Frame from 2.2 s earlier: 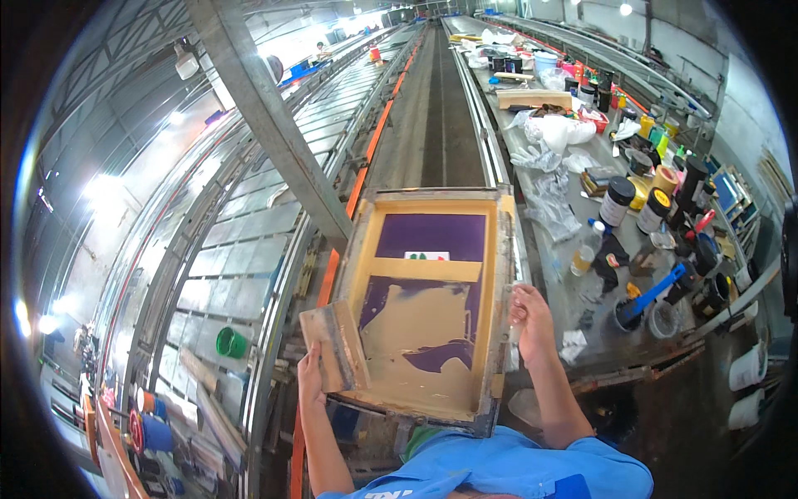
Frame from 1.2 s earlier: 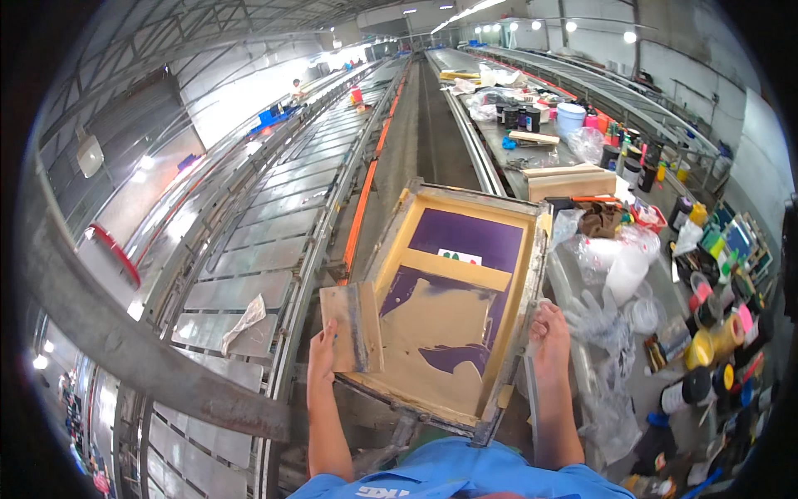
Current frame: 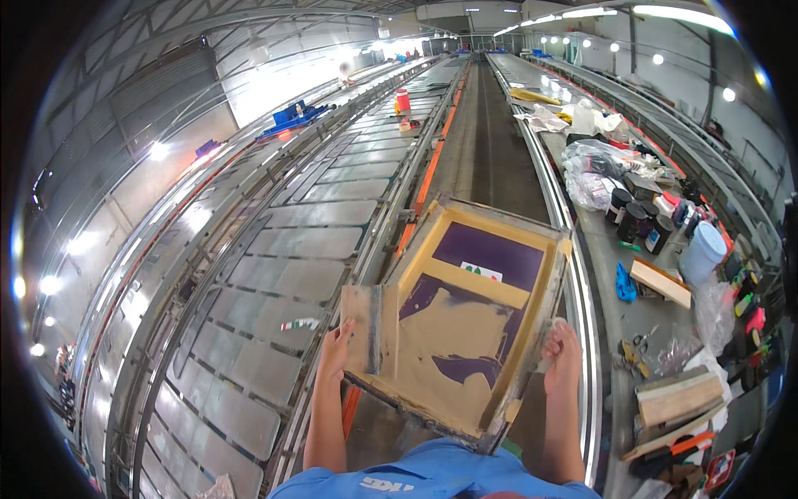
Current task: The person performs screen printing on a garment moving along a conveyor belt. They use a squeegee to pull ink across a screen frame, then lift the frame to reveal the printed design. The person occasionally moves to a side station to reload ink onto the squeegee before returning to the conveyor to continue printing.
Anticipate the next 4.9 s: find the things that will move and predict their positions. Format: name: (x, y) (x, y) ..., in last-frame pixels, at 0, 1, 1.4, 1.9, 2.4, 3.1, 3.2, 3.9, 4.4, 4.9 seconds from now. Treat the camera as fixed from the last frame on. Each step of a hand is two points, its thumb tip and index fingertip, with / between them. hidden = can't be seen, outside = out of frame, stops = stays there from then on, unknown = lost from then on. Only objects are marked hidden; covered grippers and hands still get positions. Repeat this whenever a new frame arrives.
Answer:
screen printing frame with purple mesh: (464, 314) (474, 194) (477, 170) (472, 150) (482, 131) (472, 121) (472, 116) (483, 102) (478, 104) (484, 95)
wooden squeegee: (368, 329) (408, 214) (418, 192) (425, 174) (438, 142) (436, 138) (438, 131) (452, 109) (442, 117) (452, 104)
left hand: (348, 320)/(353, 333) (397, 203)/(398, 217) (409, 181)/(407, 195) (415, 164)/(415, 177) (432, 135)/(430, 145) (429, 131)/(430, 140) (432, 126)/(431, 133) (448, 103)/(446, 111) (438, 110)/(437, 118) (448, 97)/(446, 104)
right hand: (560, 328)/(559, 327) (538, 198)/(537, 201) (532, 172)/(531, 173) (517, 146)/(516, 147) (518, 133)/(518, 134) (502, 115)/(502, 116) (501, 110)/(501, 111) (507, 103)/(507, 104) (497, 96)/(497, 97) (501, 91)/(502, 92)

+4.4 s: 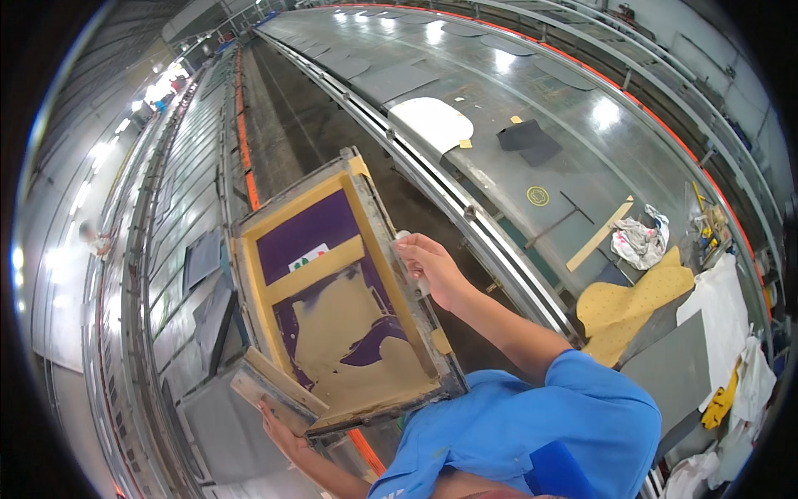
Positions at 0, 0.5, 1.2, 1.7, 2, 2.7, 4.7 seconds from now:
screen printing frame with purple mesh: (334, 297) (310, 204) (303, 141) (377, 92) (428, 113) (455, 142) (365, 129)
wooden squeegee: (279, 392) (247, 287) (245, 212) (321, 108) (376, 105) (394, 140) (360, 98)
left hand: (261, 404)/(272, 395) (225, 290)/(234, 293) (231, 207)/(233, 216) (306, 102)/(314, 110) (366, 94)/(373, 107) (385, 129)/(389, 140) (363, 100)/(359, 104)
right hand: (401, 245)/(401, 245) (367, 163)/(368, 164) (343, 107)/(344, 109) (441, 91)/(444, 91) (498, 136)/(507, 136) (531, 185)/(538, 187) (411, 107)/(409, 106)

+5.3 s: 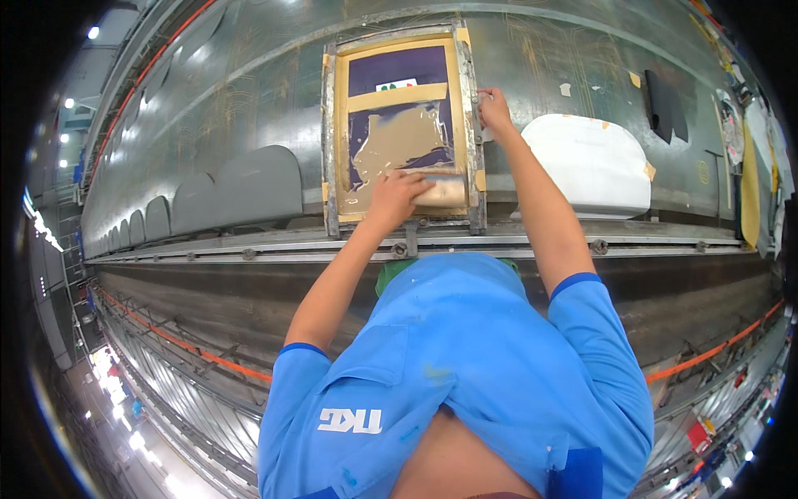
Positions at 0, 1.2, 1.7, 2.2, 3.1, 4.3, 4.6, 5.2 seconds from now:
screen printing frame with purple mesh: (400, 125) (411, 139) (405, 138) (399, 135) (400, 125) (416, 139) (417, 139) (378, 145)
wooden squeegee: (431, 190) (392, 185) (400, 125) (406, 163) (397, 106) (366, 184) (435, 160) (338, 197)
left hand: (405, 197)/(426, 180) (388, 206)/(386, 188) (386, 141)/(388, 125) (388, 171)/(401, 155) (377, 115)/(384, 105) (374, 201)/(367, 197) (442, 170)/(437, 166) (340, 210)/(334, 203)
right hand: (479, 93)/(475, 90) (478, 99)/(477, 97) (465, 95)/(464, 93) (465, 93)/(464, 93) (462, 84)/(461, 82) (487, 99)/(482, 98) (487, 97)/(483, 94) (443, 90)/(441, 85)

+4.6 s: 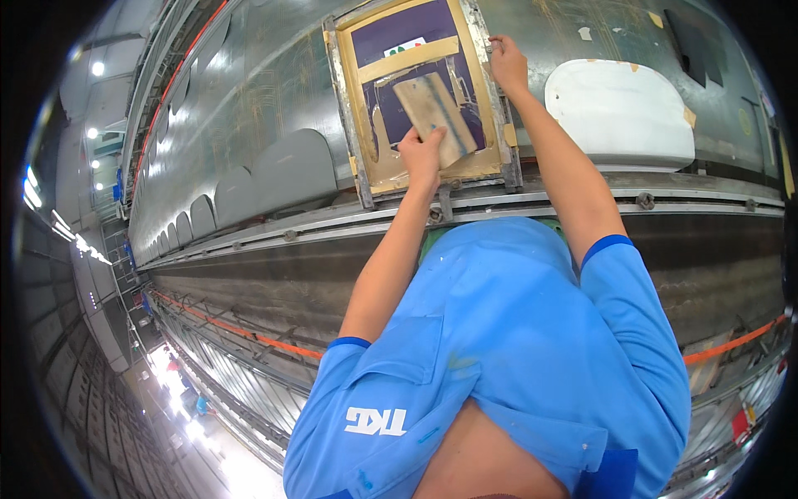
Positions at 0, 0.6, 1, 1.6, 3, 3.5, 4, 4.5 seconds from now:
screen printing frame with purple mesh: (418, 96) (377, 105) (287, 140) (351, 127) (342, 116) (341, 116) (331, 127) (287, 147)
wooden squeegee: (435, 120) (336, 166) (262, 174) (351, 192) (333, 104) (343, 141) (338, 172) (293, 198)
left hand: (442, 131)/(439, 127) (338, 180)/(334, 172) (270, 179)/(268, 173) (341, 201)/(346, 186) (320, 121)/(324, 108) (329, 149)/(336, 137) (329, 181)/(335, 166) (296, 210)/(292, 193)
right hand: (495, 42)/(492, 39) (439, 38)/(438, 33) (348, 77)/(351, 72) (402, 79)/(402, 75) (393, 72)/(395, 69) (395, 73)/(396, 71) (383, 80)/(384, 77) (326, 100)/(329, 95)

